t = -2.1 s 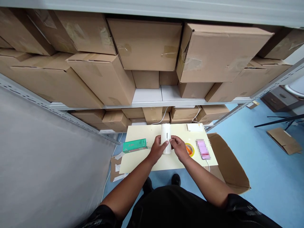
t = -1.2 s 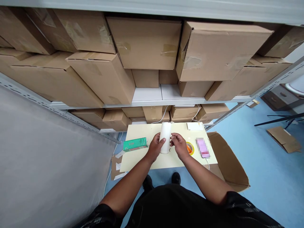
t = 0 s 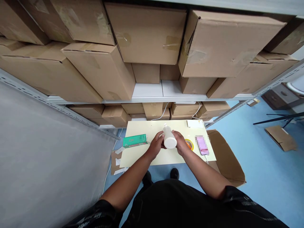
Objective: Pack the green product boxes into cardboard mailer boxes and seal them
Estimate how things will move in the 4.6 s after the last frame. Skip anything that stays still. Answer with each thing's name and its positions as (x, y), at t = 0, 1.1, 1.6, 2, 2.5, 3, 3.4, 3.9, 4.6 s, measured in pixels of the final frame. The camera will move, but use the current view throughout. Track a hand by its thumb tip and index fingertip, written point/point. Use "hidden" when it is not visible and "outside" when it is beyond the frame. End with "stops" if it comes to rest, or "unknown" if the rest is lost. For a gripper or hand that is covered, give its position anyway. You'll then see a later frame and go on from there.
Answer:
green product box: (135, 141) (135, 141) (134, 141) (137, 141) (138, 146) (147, 141) (158, 138) (159, 138) (161, 144)
left hand: (164, 134)/(164, 132) (168, 143)/(165, 134) (142, 136)/(139, 133) (135, 140)/(125, 136) (140, 139)/(130, 135) (150, 138)/(142, 126) (159, 143)/(161, 133) (160, 146)/(162, 137) (161, 147)/(161, 136)

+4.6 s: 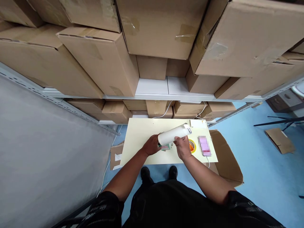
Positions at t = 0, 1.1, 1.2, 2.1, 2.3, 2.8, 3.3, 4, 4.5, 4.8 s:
white bottle with silver lid: (174, 134) (170, 141) (168, 141) (161, 143) (161, 141) hidden hidden hidden hidden hidden
left hand: (163, 147)/(164, 136) (164, 148)/(163, 139) (164, 148)/(162, 139) (157, 150)/(160, 140) (157, 147)/(156, 135) (156, 140)/(159, 136) (158, 141)/(161, 136) (158, 144)/(161, 138) (159, 145)/(156, 141) (158, 146)/(157, 141)
right hand: (176, 136)/(178, 133) (167, 147)/(169, 137) (166, 148)/(167, 138) (163, 147)/(164, 137) (164, 146)/(167, 136) (163, 147)/(163, 142) (165, 145)/(165, 139) (164, 144)/(163, 137) (164, 145)/(162, 138) (163, 145)/(161, 139)

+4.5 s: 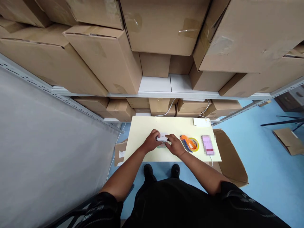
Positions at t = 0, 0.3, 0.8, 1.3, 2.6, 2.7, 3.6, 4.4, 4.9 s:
green product box: (162, 140) (162, 140) (161, 141) (163, 141) (161, 141) (158, 138) (139, 119) stops
left hand: (161, 142)/(159, 139) (161, 144)/(160, 139) (162, 144)/(160, 141) (160, 146)/(162, 145) (159, 148)/(155, 140) (156, 145)/(153, 138) (139, 126)/(137, 121) (136, 138)/(134, 135) (134, 146)/(133, 142)
right hand: (166, 143)/(164, 136) (166, 143)/(164, 136) (166, 145)/(164, 138) (166, 144)/(164, 140) (165, 149)/(163, 140) (162, 147)/(160, 138) (144, 128)/(143, 121) (152, 135)/(151, 130) (154, 138)/(154, 133)

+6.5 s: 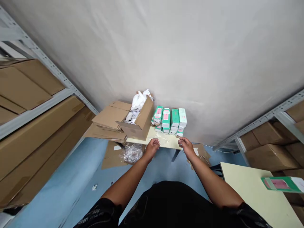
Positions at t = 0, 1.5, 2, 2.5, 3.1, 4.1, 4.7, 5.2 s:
brown cardboard mailer box: (112, 116) (109, 115) (106, 117) (96, 101) (144, 108) (264, 189) outside outside
left hand: (161, 144)/(159, 141) (107, 123)/(105, 126) (100, 127)/(100, 127) (77, 116)/(81, 114) (121, 108)/(126, 107) (245, 165)/(241, 162) (277, 175)/(274, 174) outside/(303, 194)
right hand: (180, 140)/(179, 139) (111, 115)/(111, 115) (113, 116)/(114, 117) (113, 100)/(118, 100) (161, 119)/(166, 121) outside outside outside

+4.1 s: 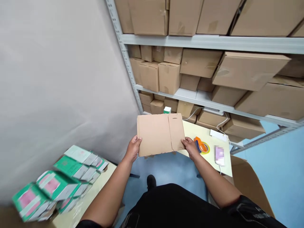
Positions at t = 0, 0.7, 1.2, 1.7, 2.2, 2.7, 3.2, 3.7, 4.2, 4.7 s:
brown cardboard mailer box: (161, 134) (175, 120) (183, 117) (185, 116) (184, 116) (184, 122) (185, 123) (187, 123) stops
left hand: (143, 137)/(144, 135) (159, 119)/(160, 119) (170, 116)/(170, 115) (169, 111)/(170, 114) (178, 109)/(175, 109) (186, 118)/(185, 116) (185, 129)/(186, 123) (188, 125)/(187, 124) (187, 125)/(185, 125) (187, 126)/(188, 121)
right hand: (182, 139)/(182, 139) (192, 130)/(192, 134) (199, 124)/(198, 125) (199, 124)/(200, 126) (194, 127)/(195, 130) (182, 139)/(183, 133) (186, 126)/(185, 124) (186, 123)/(186, 124) (188, 124)/(188, 125) (190, 125)/(190, 121)

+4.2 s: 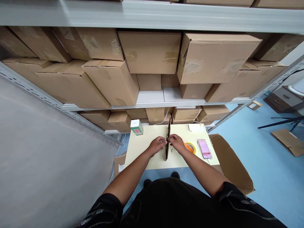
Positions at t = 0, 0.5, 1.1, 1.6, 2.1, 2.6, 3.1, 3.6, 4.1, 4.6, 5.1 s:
left hand: (168, 142)/(165, 140) (169, 142)/(168, 134) (161, 137)/(162, 128) (152, 136)/(155, 130) (154, 134)/(158, 129) (152, 133)/(156, 131) (156, 131)/(157, 132) (156, 138)/(160, 132) (163, 138)/(160, 126) (160, 143)/(161, 130) (155, 140)/(159, 132)
right hand: (168, 139)/(168, 138) (171, 139)/(169, 132) (174, 138)/(174, 129) (177, 138)/(176, 130) (174, 140)/(175, 129) (174, 142)/(173, 131) (173, 141)/(171, 129) (174, 138)/(173, 128) (171, 136)/(168, 130) (176, 128)/(174, 125) (178, 132)/(176, 131)

